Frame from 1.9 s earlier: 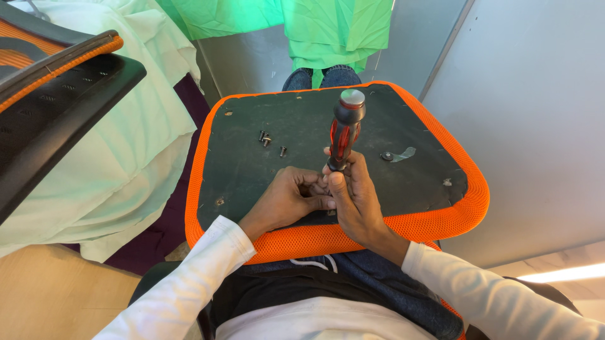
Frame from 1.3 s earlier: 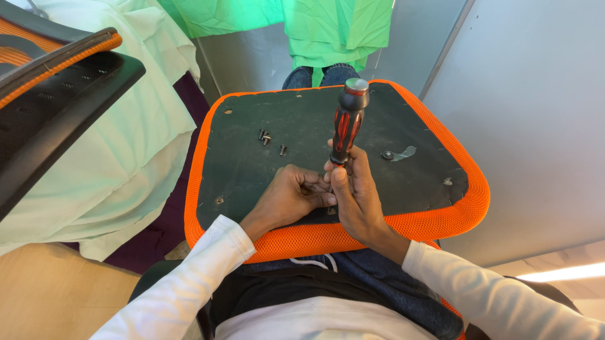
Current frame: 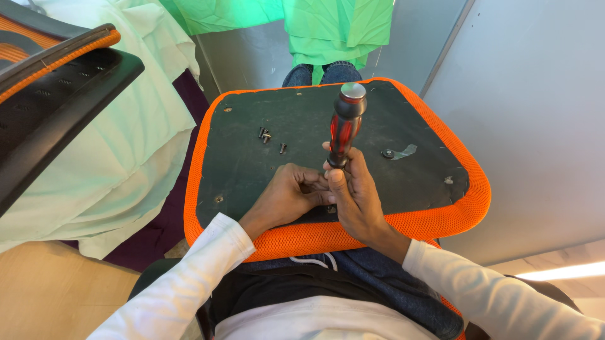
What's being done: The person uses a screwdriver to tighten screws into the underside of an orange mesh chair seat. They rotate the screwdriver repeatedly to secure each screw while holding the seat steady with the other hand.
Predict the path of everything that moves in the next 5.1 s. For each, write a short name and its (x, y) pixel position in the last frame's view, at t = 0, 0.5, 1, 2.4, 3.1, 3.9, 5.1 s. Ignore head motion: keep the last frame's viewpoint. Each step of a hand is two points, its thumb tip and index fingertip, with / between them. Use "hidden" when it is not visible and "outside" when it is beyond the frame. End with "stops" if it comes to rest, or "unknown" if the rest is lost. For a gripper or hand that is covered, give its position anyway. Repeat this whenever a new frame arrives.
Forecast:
red and black screwdriver: (342, 140) (344, 139) (344, 139) (337, 138) (332, 135) (339, 136) (326, 139)
left hand: (334, 199)/(337, 191) (334, 198)/(332, 194) (335, 198)/(331, 194) (334, 199)/(329, 197) (334, 199)/(331, 196) (334, 199)/(328, 198) (336, 202)/(323, 201)
right hand: (332, 172)/(326, 148) (329, 173)/(327, 148) (325, 173)/(329, 146) (338, 167)/(320, 156) (335, 167)/(324, 164) (340, 165)/(321, 164) (332, 172)/(326, 147)

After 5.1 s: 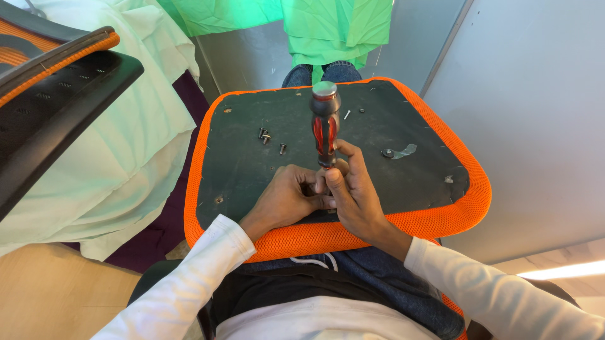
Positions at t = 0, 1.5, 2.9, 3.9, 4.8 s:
red and black screwdriver: (325, 139) (339, 141) (341, 134) (342, 139) (331, 136)
left hand: (335, 202)/(322, 202) (333, 198)/(338, 197) (335, 199)/(334, 194) stops

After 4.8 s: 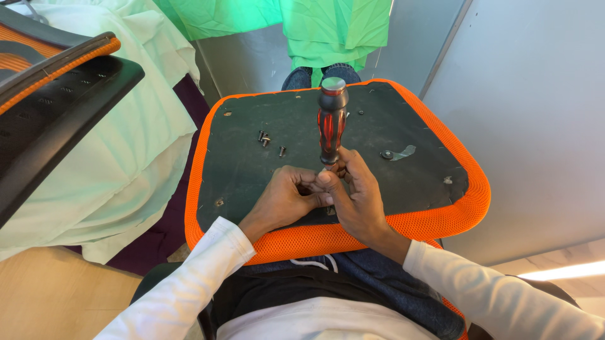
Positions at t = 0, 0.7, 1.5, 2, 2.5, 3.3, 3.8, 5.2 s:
red and black screwdriver: (330, 136) (324, 136) (336, 135) (351, 133) (344, 144) (336, 143) (337, 130) (341, 130)

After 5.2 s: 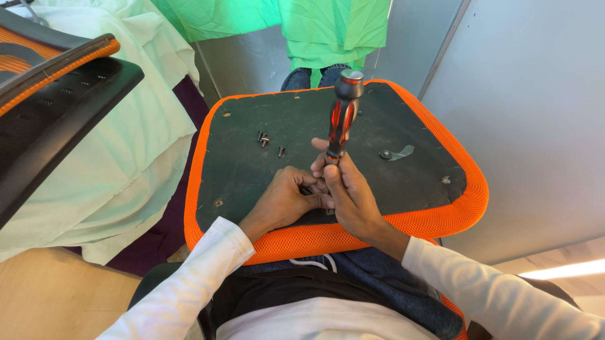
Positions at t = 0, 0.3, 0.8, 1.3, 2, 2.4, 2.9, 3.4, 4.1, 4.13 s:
red and black screwdriver: (339, 130) (299, 155) (318, 140) (325, 140) (289, 134) (334, 132) (326, 126) (333, 129) stops
right hand: (327, 168)/(315, 145) (310, 188)/(309, 173) (325, 175)/(310, 168) (319, 176)/(313, 165) (317, 169)/(322, 138) (310, 164)/(312, 131) (328, 149)/(326, 119) (324, 156)/(331, 118) (337, 147)/(333, 113) (336, 148)/(333, 114)

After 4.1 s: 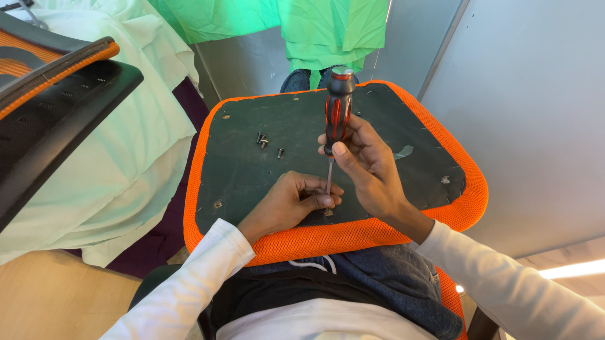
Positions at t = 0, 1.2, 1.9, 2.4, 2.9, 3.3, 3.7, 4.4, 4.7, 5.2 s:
red and black screwdriver: (336, 129) (340, 132) (329, 136) (330, 133) (334, 132) (342, 133) (354, 139) (341, 140) (336, 134) (345, 135)
right hand: (335, 149)/(332, 114) (329, 154)/(328, 129) (318, 165)/(320, 129) (322, 165)/(327, 119) (334, 158)/(331, 123) (343, 154)/(333, 119) (332, 162)/(334, 116) (330, 165)/(329, 132) (340, 158)/(337, 120) (343, 155)/(334, 128)

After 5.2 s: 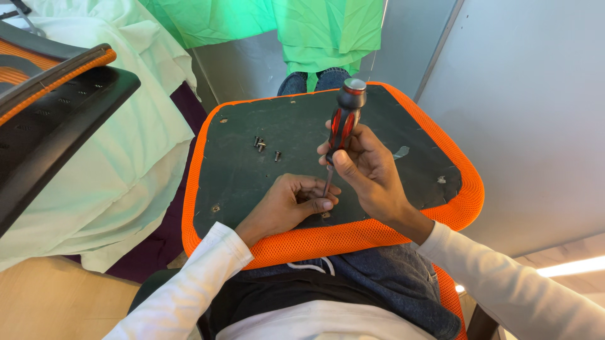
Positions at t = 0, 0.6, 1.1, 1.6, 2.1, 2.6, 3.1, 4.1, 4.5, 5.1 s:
red and black screwdriver: (340, 137) (338, 143) (332, 139) (329, 139) (329, 140) (339, 143) (335, 143) (342, 142) (346, 141) (328, 152)
left hand: (332, 205)/(338, 194) (329, 204)/(329, 197) (329, 205)/(332, 198) (329, 204)/(335, 196) (330, 204)/(336, 195) (331, 207)/(323, 205) (327, 206)/(328, 204) (325, 203)/(332, 198) (326, 204)/(331, 200) (329, 208)/(329, 202)
right hand: (338, 157)/(329, 130) (323, 170)/(320, 132) (323, 170)/(322, 132) (333, 164)/(328, 124) (336, 158)/(326, 125) (324, 173)/(327, 127) (324, 167)/(321, 127) (324, 167)/(321, 128) (325, 164)/(326, 130) (313, 186)/(324, 122)

